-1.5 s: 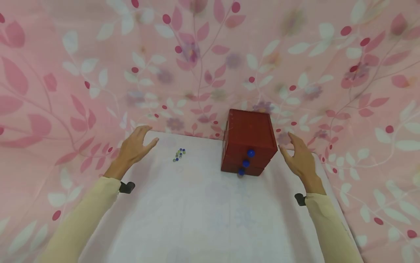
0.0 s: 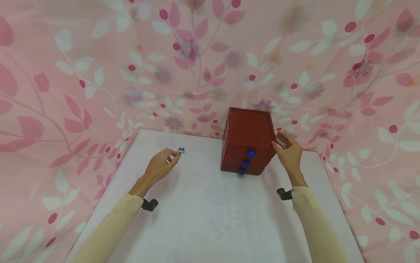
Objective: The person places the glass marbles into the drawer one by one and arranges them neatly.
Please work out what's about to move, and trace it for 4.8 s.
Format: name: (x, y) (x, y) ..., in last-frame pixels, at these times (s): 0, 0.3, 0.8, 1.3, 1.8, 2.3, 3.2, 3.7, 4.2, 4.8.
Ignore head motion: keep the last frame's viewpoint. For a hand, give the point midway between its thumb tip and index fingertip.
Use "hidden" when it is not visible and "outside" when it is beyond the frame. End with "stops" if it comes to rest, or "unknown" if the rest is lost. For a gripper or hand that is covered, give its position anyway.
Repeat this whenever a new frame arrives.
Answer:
left hand: (177, 158) (181, 162) (195, 161) (217, 171) (238, 168) (244, 165) (248, 164) (248, 164) (248, 166) (248, 171)

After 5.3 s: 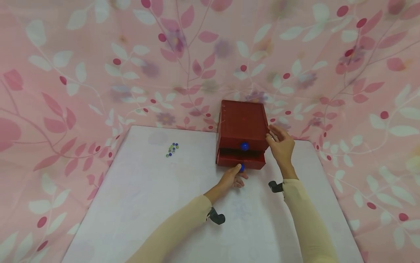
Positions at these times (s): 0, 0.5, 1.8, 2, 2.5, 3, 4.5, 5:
left hand: (242, 170) (242, 173) (243, 181) (243, 182) (243, 183) (226, 186) (162, 154) (165, 154)

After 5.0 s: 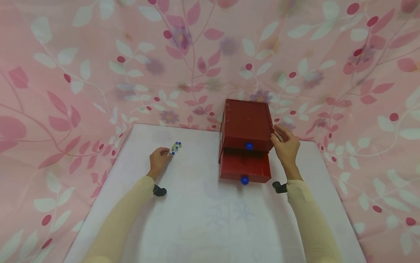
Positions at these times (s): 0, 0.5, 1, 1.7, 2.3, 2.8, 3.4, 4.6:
clear greenish glass marble: (170, 155) (170, 154) (170, 154) (175, 149) (188, 146) (199, 146) (218, 147) (236, 164)
left hand: (168, 153) (169, 154) (168, 154) (172, 149) (186, 145) (197, 146) (215, 147) (236, 165)

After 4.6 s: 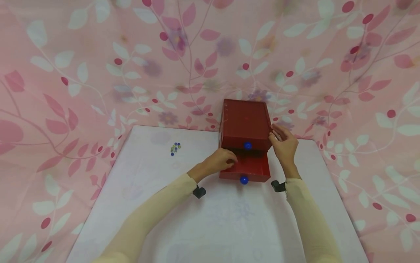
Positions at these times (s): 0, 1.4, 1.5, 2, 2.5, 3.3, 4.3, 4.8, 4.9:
left hand: (235, 165) (231, 169) (232, 169) (233, 164) (216, 150) (179, 153) (171, 155) stops

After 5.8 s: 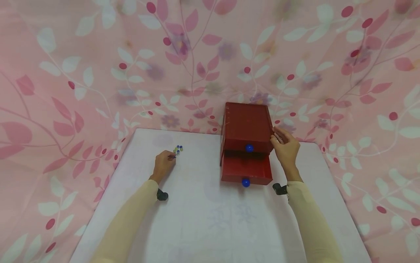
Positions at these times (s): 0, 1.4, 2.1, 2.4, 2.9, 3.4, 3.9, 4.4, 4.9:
blue glass marble: (174, 157) (190, 152) (201, 148) (209, 148) (220, 152) (232, 158) (237, 167) (237, 167) hidden
left hand: (172, 158) (188, 152) (200, 147) (208, 148) (220, 152) (231, 159) (238, 169) stops

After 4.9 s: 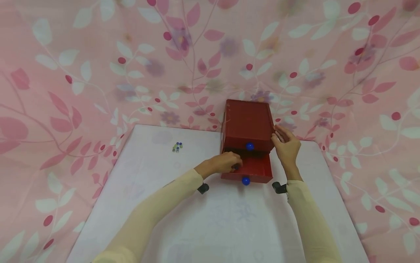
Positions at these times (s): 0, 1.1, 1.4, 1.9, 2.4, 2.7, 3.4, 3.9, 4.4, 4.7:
left hand: (238, 170) (237, 171) (237, 170) (238, 169) (238, 167) (229, 161) (201, 148) (184, 148) (173, 148) (173, 149)

